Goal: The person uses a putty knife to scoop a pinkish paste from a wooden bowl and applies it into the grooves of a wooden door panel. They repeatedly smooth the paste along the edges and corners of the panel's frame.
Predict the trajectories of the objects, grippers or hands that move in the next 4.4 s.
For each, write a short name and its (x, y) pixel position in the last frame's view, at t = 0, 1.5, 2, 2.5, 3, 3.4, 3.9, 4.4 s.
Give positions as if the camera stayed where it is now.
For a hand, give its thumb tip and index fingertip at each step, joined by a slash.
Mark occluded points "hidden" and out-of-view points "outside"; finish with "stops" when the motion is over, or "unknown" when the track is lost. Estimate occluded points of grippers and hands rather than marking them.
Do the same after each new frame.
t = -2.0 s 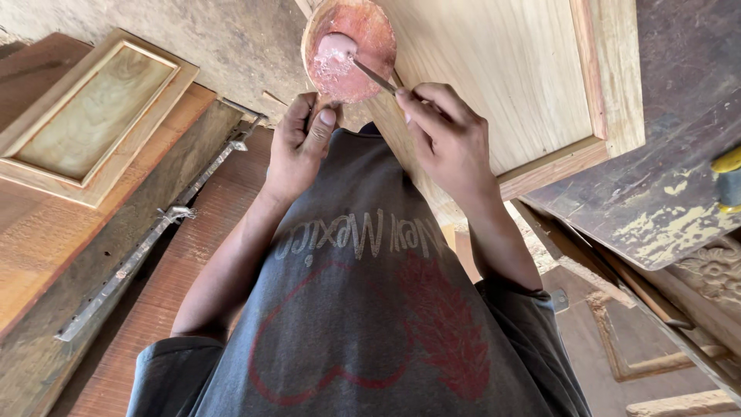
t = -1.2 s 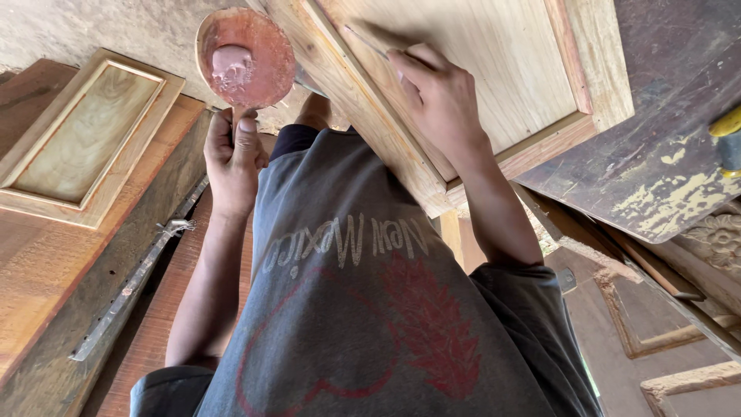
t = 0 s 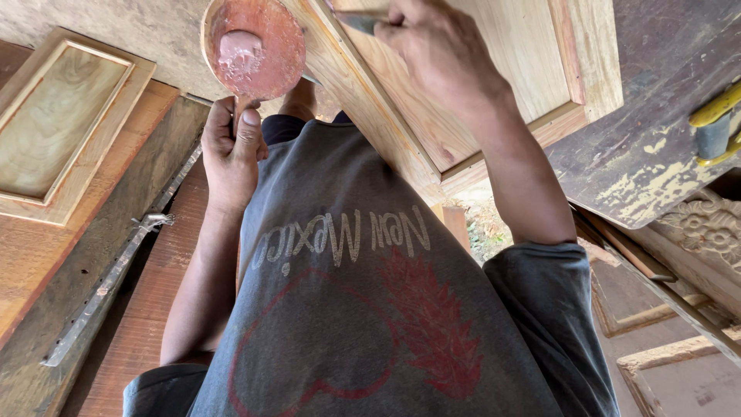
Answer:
wooden bowl of pink paste with handle: (254, 47) (245, 39) (239, 19) (224, 24) (235, 1) outside outside outside
dark metal putty knife: (370, 22) (348, 10) outside outside outside (523, 142) (388, 253) (276, 236)
left hand: (250, 111)/(256, 107) (245, 105)/(249, 102) (238, 87)/(247, 85) (226, 89)/(238, 88) (238, 76)/(253, 76) outside (302, 236)/(345, 212) (192, 170)/(235, 180)
right hand: (391, 34)/(385, 32) (396, 23)/(373, 13) outside outside outside (568, 150)/(486, 100) (448, 270)/(340, 200) (289, 272)/(233, 166)

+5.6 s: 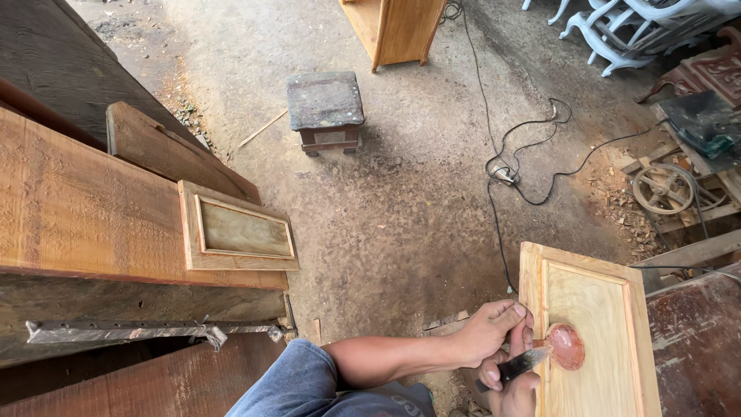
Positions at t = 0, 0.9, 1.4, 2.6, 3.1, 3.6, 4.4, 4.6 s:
dark metal putty knife: (518, 365) (567, 395) (528, 378) (541, 365) (572, 389) (549, 398) outside outside
left hand: (520, 309)/(527, 325) (533, 327)/(562, 344) (526, 309)/(526, 335) (502, 299)/(505, 308) (513, 363)/(522, 366) (524, 387)/(507, 384) (557, 406)/outside outside
right hand: (542, 384)/(513, 322) outside/(538, 341) (543, 398)/(507, 332) (551, 375)/(525, 321) outside/(548, 330) (530, 389)/(540, 376) outside outside

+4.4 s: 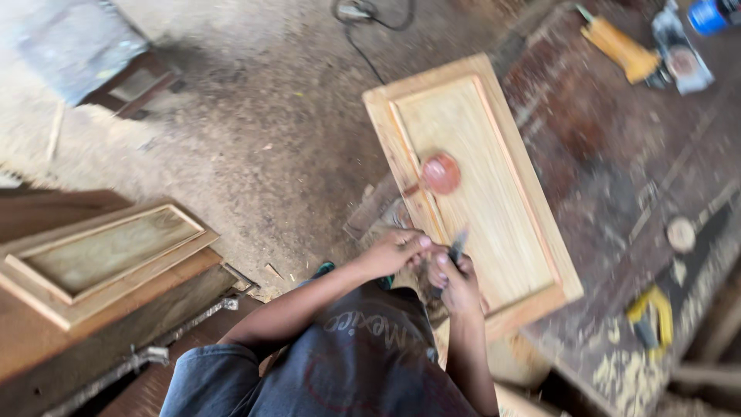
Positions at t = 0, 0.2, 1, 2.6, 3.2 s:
dark metal putty knife: (455, 250) (471, 252) (508, 235) (525, 229) (519, 253)
left hand: (428, 240)/(433, 252) (441, 247)/(446, 259) (437, 228)/(433, 237) (592, 295)/(630, 285) (466, 219)/(467, 214)
right hand: (441, 256)/(431, 249) (460, 251)/(448, 253) (487, 235)/(488, 233) (488, 234)/(479, 224) (509, 251)/(496, 237)

